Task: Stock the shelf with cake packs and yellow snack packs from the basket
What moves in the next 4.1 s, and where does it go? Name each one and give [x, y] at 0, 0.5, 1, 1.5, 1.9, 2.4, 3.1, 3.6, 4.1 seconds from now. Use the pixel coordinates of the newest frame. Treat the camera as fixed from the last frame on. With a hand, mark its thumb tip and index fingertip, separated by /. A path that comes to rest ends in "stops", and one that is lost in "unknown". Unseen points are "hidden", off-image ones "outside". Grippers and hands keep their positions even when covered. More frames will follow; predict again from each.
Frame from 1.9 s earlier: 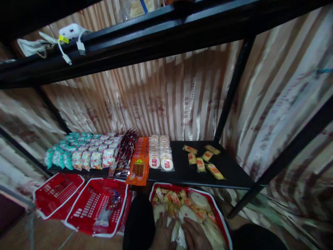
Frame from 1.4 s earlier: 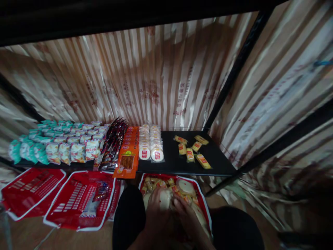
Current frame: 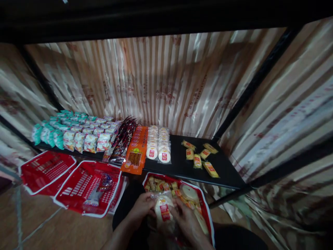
round white cake pack: [164, 210] [158, 176] [152, 159] [152, 156] stops
round white cake pack: hidden hidden hidden hidden hidden hidden [177, 207] [174, 203] [170, 201]
left hand: [160, 199]/[160, 201] [151, 177]/[150, 169] [153, 171]/[153, 161] [154, 170]/[154, 160] [153, 170]/[153, 159] [164, 195]/[168, 191] [176, 212]/[177, 207] [169, 191]/[171, 194] [167, 190]/[165, 189]
right hand: [169, 207]/[168, 208] [164, 176]/[165, 182] [158, 158]/[158, 161] [160, 160]/[159, 155] [167, 164]/[164, 157] [181, 189]/[175, 185] [186, 217]/[182, 212] [178, 203]/[176, 204] [175, 199]/[176, 202]

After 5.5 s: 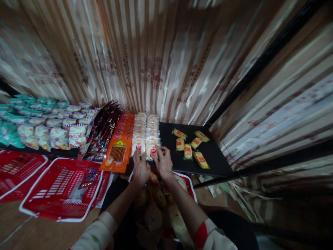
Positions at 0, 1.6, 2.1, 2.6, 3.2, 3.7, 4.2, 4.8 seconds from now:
round white cake pack: hidden hidden hidden [170, 208] [158, 195] [149, 176] [137, 155] [137, 153]
left hand: [145, 164]/[146, 154] [172, 241]/[174, 217] [170, 226]/[176, 214] [163, 205]/[167, 208] [154, 193]/[153, 192] unknown

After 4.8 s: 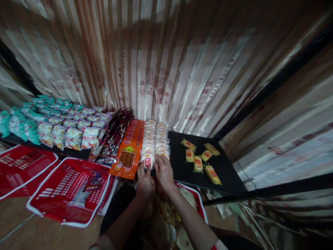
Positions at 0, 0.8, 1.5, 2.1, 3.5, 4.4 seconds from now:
round white cake pack: hidden hidden hidden hidden [164, 212] [166, 175]
left hand: [149, 179]/[149, 165] [148, 174]/[149, 163] [151, 175]/[150, 162] [152, 234]/[154, 218] [160, 207]/[159, 202] [156, 181]/[157, 176]
right hand: [157, 162]/[156, 156] [164, 163]/[167, 156] [167, 164]/[169, 155] [166, 232]/[161, 217] [179, 207]/[173, 209] [171, 175]/[169, 175]

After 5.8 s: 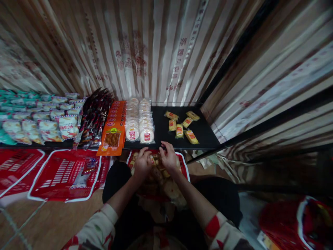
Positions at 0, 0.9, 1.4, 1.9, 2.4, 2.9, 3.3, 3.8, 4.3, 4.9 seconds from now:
round white cake pack: hidden [165, 190] [158, 179] [150, 172] [139, 154] [131, 139] [132, 139] stops
left hand: [148, 157]/[153, 153] [160, 196]/[166, 194] [153, 174]/[156, 173] [142, 172]/[143, 170] [135, 164]/[138, 157] [134, 153]/[135, 144] [135, 153]/[137, 145] [135, 150]/[137, 143] [133, 149]/[136, 142] [140, 164]/[144, 161]
right hand: [162, 148]/[162, 142] [171, 185]/[169, 184] [161, 176]/[160, 173] [154, 175]/[154, 171] [142, 154]/[143, 154] [136, 139]/[137, 140] [145, 137]/[146, 129] [146, 137]/[151, 129] [146, 136]/[150, 128] [153, 154]/[155, 145]

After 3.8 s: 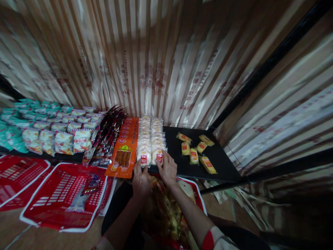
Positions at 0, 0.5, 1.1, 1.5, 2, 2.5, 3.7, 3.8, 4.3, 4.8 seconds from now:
round white cake pack: hidden hidden hidden [145, 202] [149, 205] [168, 210] [169, 195] [167, 194] [168, 191] [161, 167]
left hand: [145, 174]/[148, 166] [144, 172]/[147, 164] [151, 193]/[155, 188] [149, 216]/[152, 203] [147, 214]/[150, 207] [162, 205]/[165, 195] [161, 206]/[159, 204] [159, 206]/[158, 204] [155, 204]/[155, 195] [159, 186]/[160, 173]
right hand: [158, 160]/[163, 151] [158, 159]/[162, 150] [165, 182]/[167, 170] [159, 216]/[154, 202] [162, 217]/[158, 203] [169, 211]/[172, 195] [176, 200]/[172, 201] [174, 201]/[172, 202] [173, 195]/[173, 191] [165, 170]/[164, 166]

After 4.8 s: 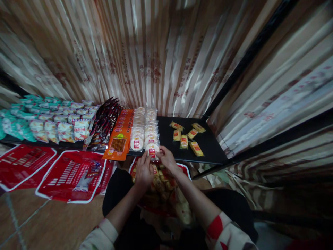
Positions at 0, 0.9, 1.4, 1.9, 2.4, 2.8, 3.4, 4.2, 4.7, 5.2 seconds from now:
round white cake pack: hidden hidden hidden hidden [180, 209] [175, 205] [161, 184] [154, 183] [160, 192] [164, 195]
left hand: [149, 166]/[151, 156] [150, 162]/[152, 153] [149, 161]/[152, 153] [149, 162]/[151, 152] [157, 180]/[160, 173] [167, 204]/[172, 203] [159, 189]/[161, 179] [147, 180]/[148, 172] [152, 193]/[154, 186] unknown
right hand: [156, 153]/[156, 150] [155, 148]/[157, 144] [155, 147]/[157, 145] [158, 152]/[161, 147] [180, 198]/[181, 193] [180, 200]/[179, 201] [164, 183]/[162, 185] [160, 185]/[161, 183] [168, 188]/[165, 189] [171, 194]/[169, 193]

